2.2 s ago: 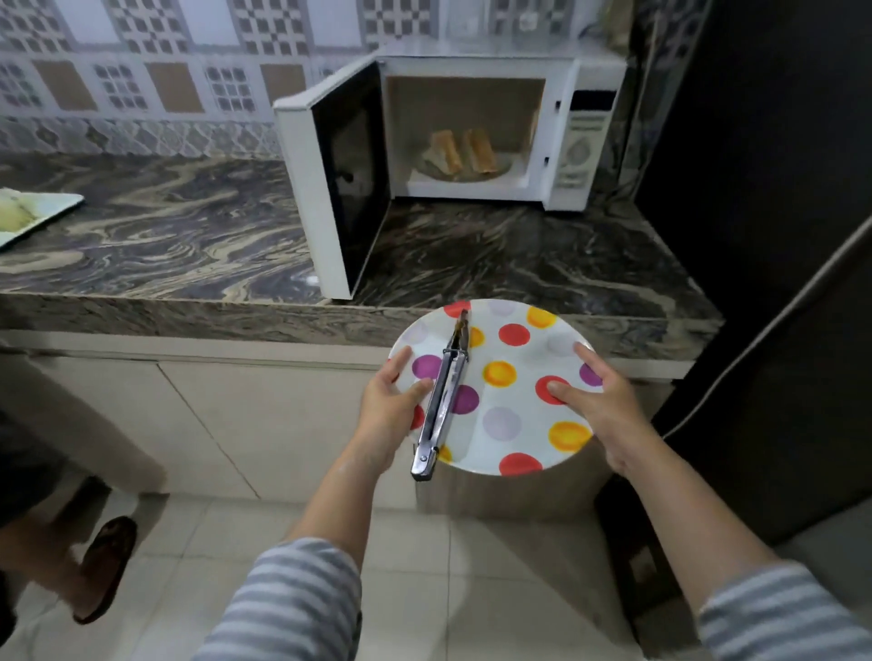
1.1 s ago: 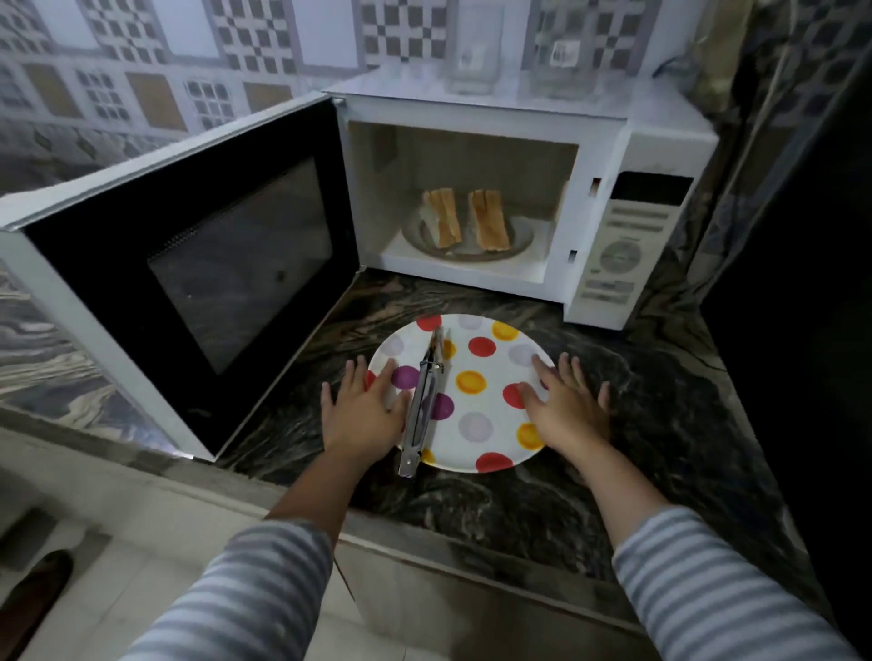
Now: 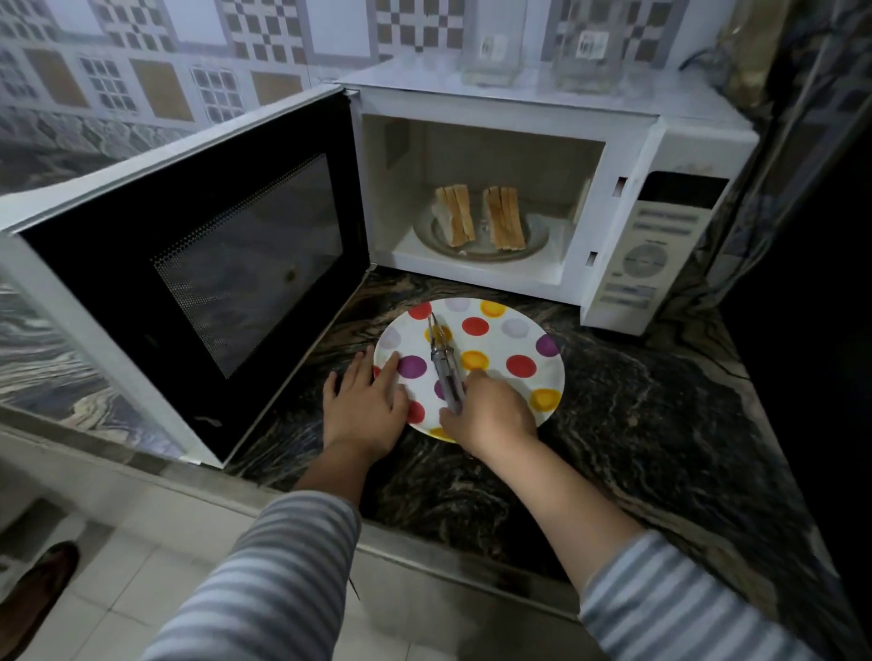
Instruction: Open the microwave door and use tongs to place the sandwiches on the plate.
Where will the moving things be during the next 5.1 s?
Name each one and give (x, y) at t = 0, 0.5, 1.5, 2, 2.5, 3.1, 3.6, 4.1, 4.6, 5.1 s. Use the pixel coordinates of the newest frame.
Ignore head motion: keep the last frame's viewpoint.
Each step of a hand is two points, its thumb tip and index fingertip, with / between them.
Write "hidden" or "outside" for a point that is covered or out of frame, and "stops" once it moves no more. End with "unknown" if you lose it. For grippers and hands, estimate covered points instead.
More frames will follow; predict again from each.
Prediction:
metal tongs: (448, 375) (478, 354) (488, 376) (489, 373) (491, 349) (484, 249) (471, 237) (465, 238) (450, 375) (462, 364)
triangular sandwich: (455, 215) (455, 215) (455, 215) (455, 215) (455, 215) (455, 215) (455, 215) (449, 211) (424, 341) (425, 356)
left hand: (399, 382)/(394, 349) (402, 379)/(394, 343) (475, 381)/(488, 367) (475, 380)/(477, 362) (457, 364)/(444, 299) (408, 375)/(385, 339) (404, 369)/(377, 333) (397, 367)/(367, 333) (388, 367)/(360, 336) (387, 371)/(360, 340)
right hand: (442, 402)/(471, 385) (508, 386)/(514, 372) (520, 395)/(526, 360) (551, 394)/(554, 371) (514, 369)/(523, 368) (478, 262)/(506, 274) (465, 245)/(478, 252) (466, 250)/(481, 267) (457, 391)/(469, 383) (461, 393)/(483, 373)

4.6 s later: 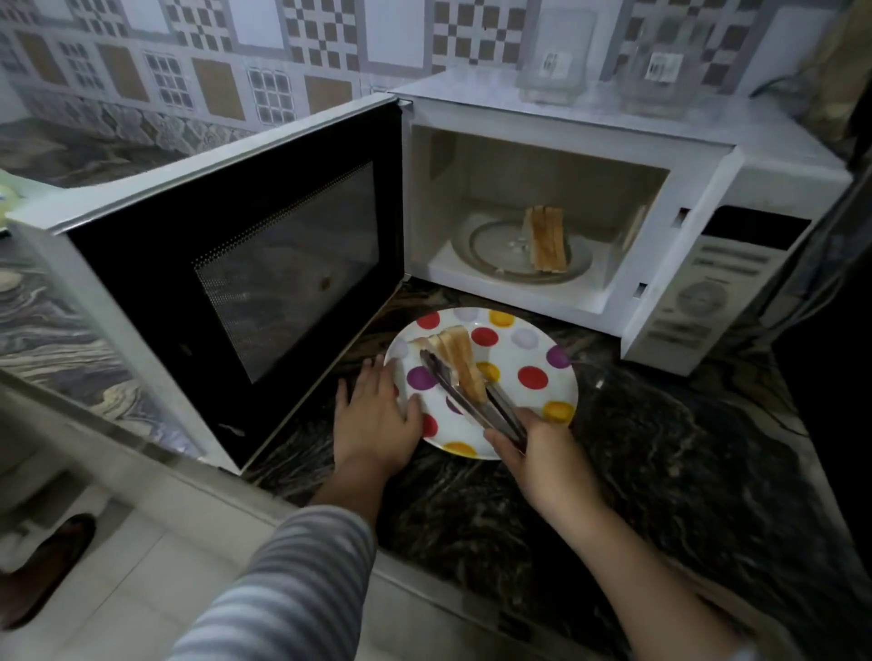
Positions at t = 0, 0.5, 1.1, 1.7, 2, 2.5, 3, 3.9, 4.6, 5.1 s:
metal tongs: (477, 399) (491, 391) (554, 256) (546, 257) (545, 288) (527, 395) (545, 396) (513, 380) (506, 355) (487, 365)
triangular sandwich: (545, 237) (545, 237) (548, 238) (545, 235) (534, 255) (507, 356) (512, 378) stops
left hand: (415, 387)/(388, 350) (413, 391)/(388, 355) (417, 387)/(391, 352) (415, 390)/(391, 350) (415, 387)/(391, 351) (411, 390)/(390, 353) (411, 389)/(390, 353) (460, 420)/(508, 350) (449, 395)/(461, 355) (476, 385)/(473, 345)
right hand: (486, 421)/(499, 413) (492, 426)/(514, 405) (546, 266)/(570, 279) (546, 270)/(561, 284) (552, 312)/(556, 314) (538, 418)/(545, 395) (557, 434)/(575, 407) (545, 406)/(549, 400) (555, 388)/(556, 366) (520, 384)/(515, 361)

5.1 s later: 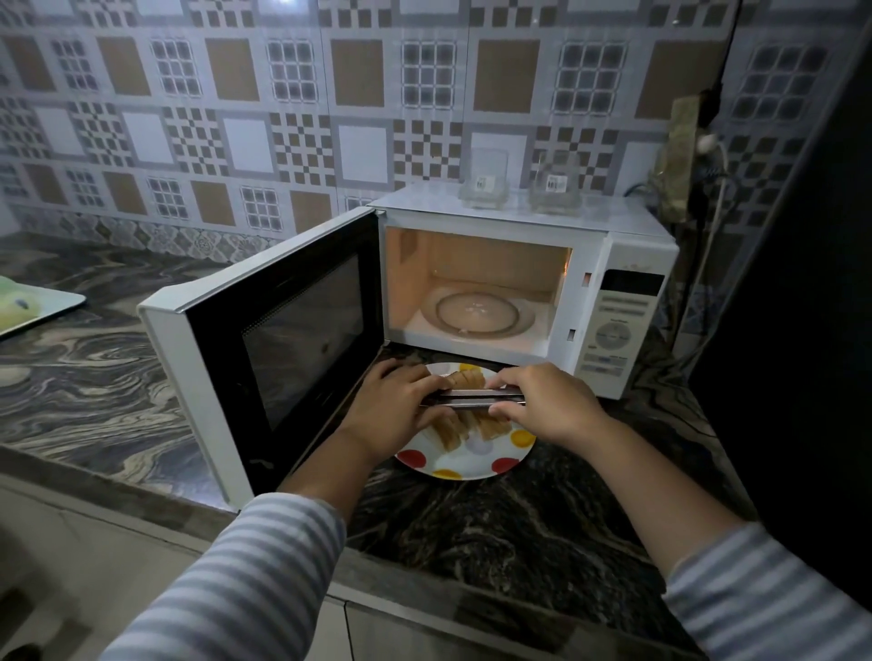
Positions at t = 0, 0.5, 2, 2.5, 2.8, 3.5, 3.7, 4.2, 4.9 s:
white polka-dot plate: (459, 420) (459, 420) (459, 420) (453, 439) (467, 460) outside outside outside (52, 465)
metal tongs: (461, 398) (470, 386) (414, 446) (407, 464) (409, 484) outside outside outside outside
triangular sandwich: (447, 427) (447, 427) (447, 427) (426, 425) (431, 442) outside outside outside outside
triangular sandwich: (484, 414) (484, 414) (484, 414) (475, 424) (486, 443) outside outside outside (35, 448)
left hand: (454, 407)/(448, 381) (393, 420)/(361, 384) (385, 414)/(374, 387) (383, 411)/(383, 401) (389, 427)/(387, 407) outside outside outside outside
right hand: (486, 402)/(481, 387) (487, 414)/(493, 401) (509, 407)/(508, 388) (514, 427)/(519, 404) (526, 460)/(540, 424) outside/(519, 625) outside outside (122, 450)/(151, 402)

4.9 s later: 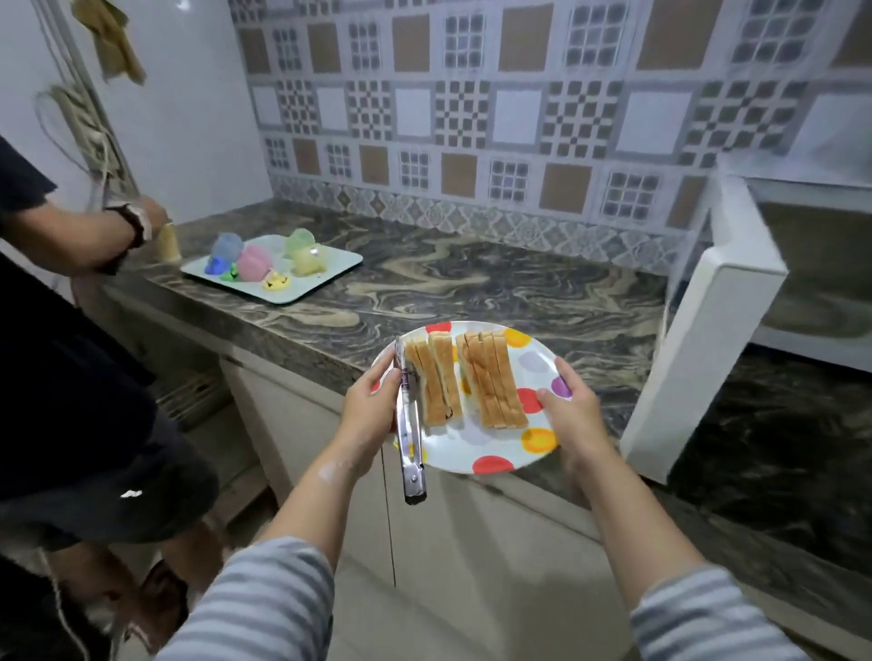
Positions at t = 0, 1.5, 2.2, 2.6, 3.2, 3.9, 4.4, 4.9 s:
white polka-dot plate: (471, 397) (527, 331) (521, 316) stops
metal tongs: (409, 420) (489, 301) stops
triangular sandwich: (433, 379) (503, 302) stops
triangular sandwich: (490, 380) (537, 311) stops
microwave door with dark window: (702, 320) (702, 320) (681, 316) (756, 344) (845, 288) (855, 278) stops
left hand: (400, 365)/(407, 337) (484, 298)/(486, 294) (667, 204)/(688, 183) (777, 198)/(809, 190) outside outside/(862, 175) outside/(859, 176) outside/(867, 175)
right hand: (536, 394)/(547, 354) (573, 331)/(588, 322) (659, 205)/(680, 155) (806, 254)/outside outside outside outside outside

